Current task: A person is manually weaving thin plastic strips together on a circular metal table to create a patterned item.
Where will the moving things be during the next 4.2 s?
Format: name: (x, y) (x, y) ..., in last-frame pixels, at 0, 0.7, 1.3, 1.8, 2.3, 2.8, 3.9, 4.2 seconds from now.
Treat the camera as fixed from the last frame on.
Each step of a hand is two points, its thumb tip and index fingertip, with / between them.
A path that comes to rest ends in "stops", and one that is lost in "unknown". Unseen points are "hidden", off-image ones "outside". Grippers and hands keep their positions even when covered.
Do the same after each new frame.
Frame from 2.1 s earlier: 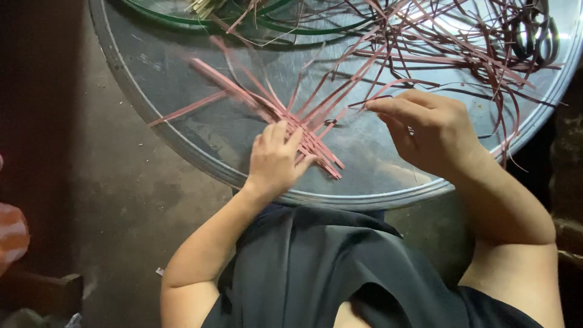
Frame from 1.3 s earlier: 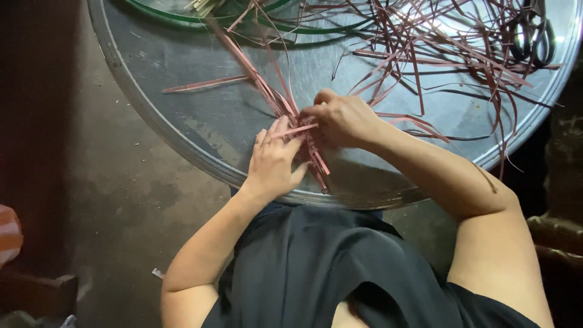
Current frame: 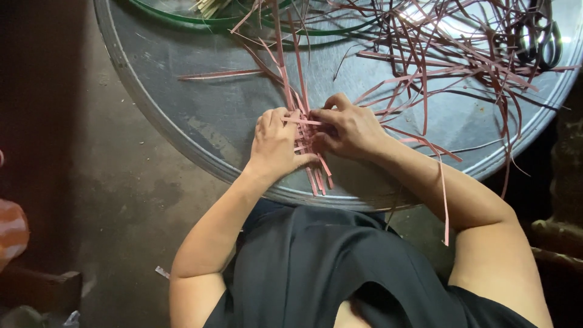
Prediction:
pink woven strip lattice: (303, 135) (307, 134) (311, 138) (315, 140) (317, 139) stops
long pink plastic strip: (312, 122) (319, 113) (392, 126) (360, 145) (363, 145) (349, 144) (346, 141) (345, 138)
left hand: (317, 163)/(296, 113) (310, 152)/(307, 129) (317, 154)/(312, 132) (308, 147)/(309, 137) (322, 150)/(320, 140) (324, 148)/(324, 138) stops
right hand: (318, 136)/(309, 112) (319, 124)/(316, 107) (404, 134)/(400, 120) (370, 153)/(364, 148) (366, 152)/(368, 148) (352, 149)/(356, 148) (347, 147)/(350, 142) (348, 142)/(350, 138)

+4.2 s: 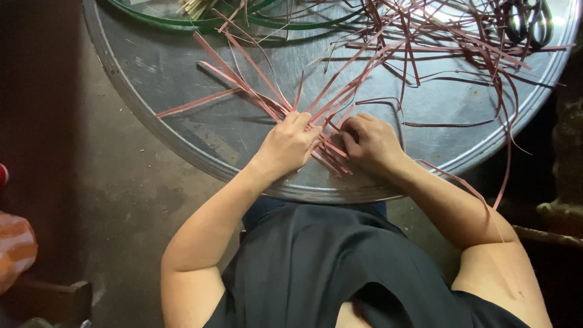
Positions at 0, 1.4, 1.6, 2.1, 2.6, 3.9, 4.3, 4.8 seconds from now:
long pink plastic strip: (339, 131) (341, 123) (342, 123) (344, 117) stops
left hand: (320, 141)/(318, 131) (318, 117)/(323, 113) (323, 114)/(332, 103) (323, 115)/(323, 113) (338, 96)/(340, 95) (358, 82)/(352, 85) (346, 88)/(349, 84) (348, 87)/(342, 88)
right hand: (342, 135)/(344, 130) (343, 126)/(341, 122) (345, 126)/(343, 121) (350, 122)/(347, 116) (346, 125)/(344, 118) (354, 124)/(346, 124) (351, 123)/(346, 115) (350, 119)/(347, 113)

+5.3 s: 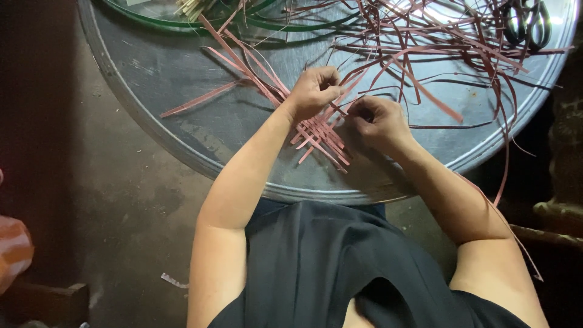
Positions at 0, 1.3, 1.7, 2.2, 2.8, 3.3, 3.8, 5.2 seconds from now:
left hand: (345, 88)/(340, 90) (334, 76)/(349, 73) (339, 74)/(329, 66) (328, 78)/(327, 81) (321, 78)/(307, 82) (327, 82)/(312, 88) (308, 59)/(314, 67) (323, 135)/(301, 98)
right hand: (353, 118)/(348, 112) (348, 127)/(335, 114) (347, 126)/(335, 116) (347, 127)/(335, 117) (347, 127)/(336, 116) (345, 125)/(337, 116) (338, 122)/(340, 120) (348, 127)/(346, 117)

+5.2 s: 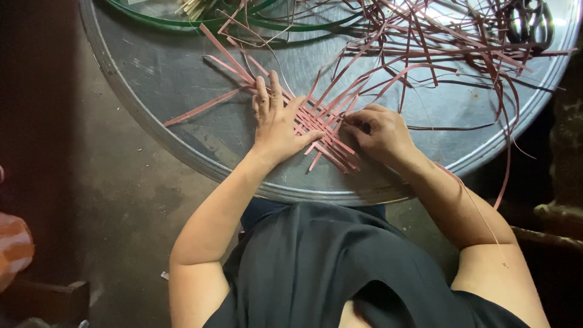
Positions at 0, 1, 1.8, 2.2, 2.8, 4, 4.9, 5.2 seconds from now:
long pink plastic strip: (340, 119) (341, 120) (362, 133) (365, 133) (343, 120) (367, 136) (351, 120) (350, 121)
left hand: (324, 137)/(302, 99) (326, 140)/(305, 101) (325, 138)/(306, 102) (327, 141)/(304, 102) (327, 141)/(306, 104) (331, 143)/(311, 107) stops
right hand: (348, 130)/(347, 119) (350, 129)/(348, 122) (373, 145)/(374, 135) (374, 142)/(374, 137) (349, 128)/(349, 125) (383, 152)/(385, 143) (355, 125)/(357, 118) (358, 121)/(356, 121)

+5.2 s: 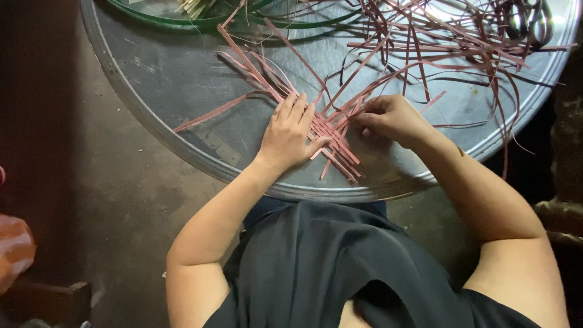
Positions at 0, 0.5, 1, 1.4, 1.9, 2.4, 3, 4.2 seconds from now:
long pink plastic strip: (351, 118) (346, 119) (344, 122) (346, 122) (371, 136) (359, 127) (360, 132) (349, 123)
left hand: (333, 141)/(311, 105) (332, 141)/(322, 102) (330, 142)/(323, 101) (331, 142)/(321, 104) (333, 140)/(319, 103) (334, 140)/(327, 102) (333, 140)/(328, 105) (334, 141)/(329, 108)
right hand: (359, 119)/(356, 119) (347, 128)/(348, 126) (344, 130)/(343, 112) (350, 131)/(355, 110) (382, 139)/(379, 135) (365, 129)/(362, 123) (366, 136)/(365, 124) (358, 131)/(356, 125)

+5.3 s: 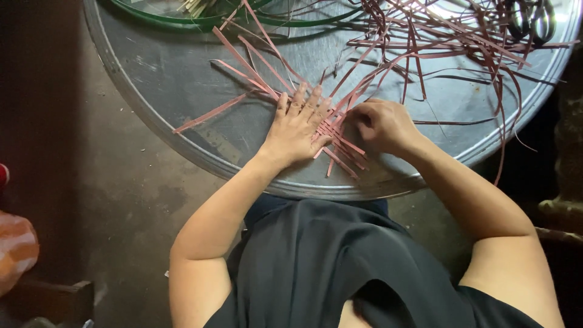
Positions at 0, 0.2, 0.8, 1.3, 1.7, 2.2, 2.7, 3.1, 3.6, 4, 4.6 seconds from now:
pink woven strip lattice: (324, 127) (325, 125) (325, 125) (327, 125) (328, 124) (327, 126) (328, 124) (328, 123) (322, 124) (312, 124) (312, 124)
long pink plastic strip: (344, 116) (344, 115) (347, 121) (334, 115) (334, 115) (333, 116) (333, 115) (332, 113) hidden hidden hidden
left hand: (333, 139)/(330, 100) (334, 139)/(330, 101) (334, 140)/(323, 104) (332, 135)/(327, 108) (336, 138)/(329, 119) (332, 171)/(327, 122) (322, 162)/(326, 125) (316, 157)/(329, 120) (313, 152)/(323, 128) (311, 157)/(312, 144) (313, 148)/(313, 140)
right hand: (357, 123)/(351, 117) (354, 125)/(346, 116) (354, 119)/(350, 108) (342, 134)/(335, 132) (343, 135)/(338, 132) (340, 132)/(337, 130) (341, 130)/(335, 128) (340, 129)/(337, 122) (335, 135)/(328, 122) (327, 135)/(326, 133) (325, 135)/(321, 133)

